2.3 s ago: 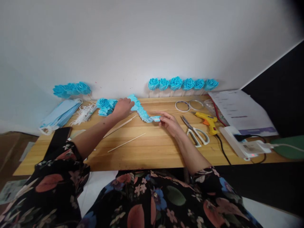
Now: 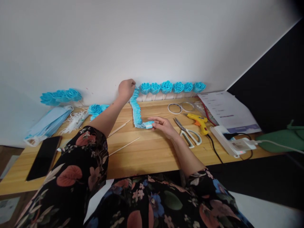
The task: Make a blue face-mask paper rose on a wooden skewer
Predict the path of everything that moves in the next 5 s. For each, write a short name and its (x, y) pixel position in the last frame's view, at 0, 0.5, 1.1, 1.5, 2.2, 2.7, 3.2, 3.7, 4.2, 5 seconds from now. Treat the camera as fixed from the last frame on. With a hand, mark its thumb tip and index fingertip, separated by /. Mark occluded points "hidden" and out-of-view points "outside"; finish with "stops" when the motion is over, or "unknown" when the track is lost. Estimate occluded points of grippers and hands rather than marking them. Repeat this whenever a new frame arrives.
left hand: (132, 86)/(136, 85) (132, 85)/(135, 85) (129, 89)/(131, 88) (133, 88)/(135, 89) (132, 90)/(134, 88) (133, 90)/(133, 85) (147, 122)/(146, 131) (146, 121)/(143, 125) (145, 122)/(143, 124) (144, 124)/(143, 128)
right hand: (151, 124)/(147, 121) (152, 124)/(148, 119) (153, 123)/(149, 119) (155, 121)/(152, 117) (152, 124)/(149, 120) (153, 122)/(150, 119) (153, 120)/(152, 115) (147, 121)/(144, 115) (148, 122)/(145, 113) (147, 123)/(150, 125)

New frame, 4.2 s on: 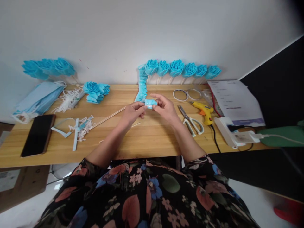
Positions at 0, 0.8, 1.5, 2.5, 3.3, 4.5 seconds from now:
small white tape backing piece: (149, 105) (148, 107) (150, 108) (147, 110) (147, 112) (147, 114)
left hand: (148, 107)/(145, 109) (147, 109)/(145, 112) (146, 108)/(144, 115) (147, 109)/(142, 112) (144, 109)/(143, 115) (144, 112)/(142, 117)
right hand: (151, 106)/(148, 96) (150, 108)/(152, 110) (152, 106)/(154, 111) (149, 108)/(150, 113) (147, 108)/(149, 110) (147, 110)/(148, 112)

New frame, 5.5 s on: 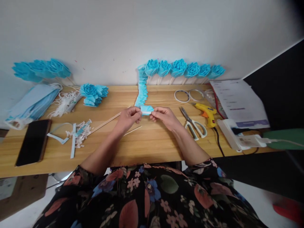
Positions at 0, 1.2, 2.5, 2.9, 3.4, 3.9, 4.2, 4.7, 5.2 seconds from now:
wooden skewer: (125, 134) (125, 134) (125, 134) (125, 134) (125, 134) (125, 134) (119, 134) (131, 113) (127, 111)
small white tape backing piece: (146, 113) (146, 113) (143, 111) (129, 107) (75, 117) hidden hidden hidden hidden
left hand: (143, 113)/(140, 117) (145, 115)/(144, 115) (141, 112)/(142, 114) (126, 108)/(125, 111) (74, 117)/(73, 123) (113, 130)/(115, 128) (128, 130)/(128, 133) (139, 111)/(139, 112) (137, 111)/(137, 112)

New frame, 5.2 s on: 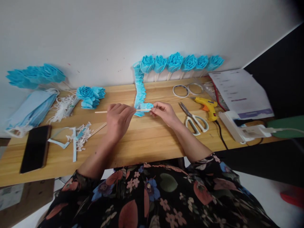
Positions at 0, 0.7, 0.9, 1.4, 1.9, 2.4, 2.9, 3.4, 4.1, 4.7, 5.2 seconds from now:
wooden skewer: (123, 111) (123, 111) (122, 112) (123, 111) (125, 114) (123, 117) (125, 117) (126, 117) (127, 117) (129, 118) (126, 117)
right hand: (150, 109)/(152, 113) (150, 109)/(151, 113) (150, 109)/(152, 113) (150, 109)/(150, 112) (153, 108)/(152, 108) (152, 109)/(147, 109) (152, 104)/(150, 108) (150, 107)/(148, 111) (151, 105)/(150, 111) (151, 105)/(150, 110) (154, 102)/(150, 109)

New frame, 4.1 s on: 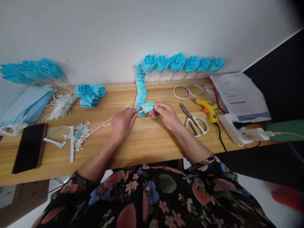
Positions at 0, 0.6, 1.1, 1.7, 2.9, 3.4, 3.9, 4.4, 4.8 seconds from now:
pleated blue petal strip: (142, 91) (141, 90) (142, 90) (142, 90) (141, 99) stops
wooden skewer: (128, 117) (130, 118) (126, 116) (126, 116) (114, 136) stops
left hand: (137, 112)/(138, 113) (136, 112)/(138, 112) (135, 112)/(137, 113) (136, 112)/(137, 114) (124, 135)/(125, 138) stops
right hand: (152, 105)/(151, 111) (152, 105)/(152, 111) (156, 102)/(151, 109) (154, 107)/(149, 110) (163, 96)/(158, 103) (145, 137)/(140, 137) (147, 135)/(143, 136) (162, 132)/(157, 131) (213, 118)/(215, 114)

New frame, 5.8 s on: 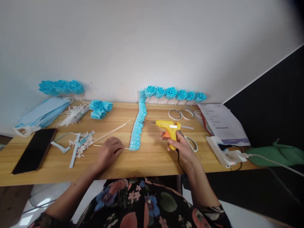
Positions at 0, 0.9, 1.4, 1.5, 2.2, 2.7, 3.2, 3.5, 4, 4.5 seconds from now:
yellow hot glue gun: (170, 127) (159, 121) (167, 115) (167, 116) (164, 116) (155, 126) (156, 124) (158, 123) stops
left hand: (123, 147)/(123, 150) (124, 148)/(124, 150) (123, 148)/(124, 149) (123, 149)/(124, 149) (124, 149)/(124, 147) (124, 150)/(124, 148) (122, 150)/(123, 149) (122, 150)/(123, 148) (112, 144)/(115, 139) (95, 99)/(88, 91)
right hand: (167, 139)/(166, 133) (160, 122)/(156, 123) (168, 116)/(165, 116) (168, 116)/(165, 115) (165, 116)/(162, 115) (157, 129)/(154, 132) (158, 127)/(154, 128) (159, 124)/(156, 125) (160, 122)/(156, 123) (160, 122)/(157, 123)

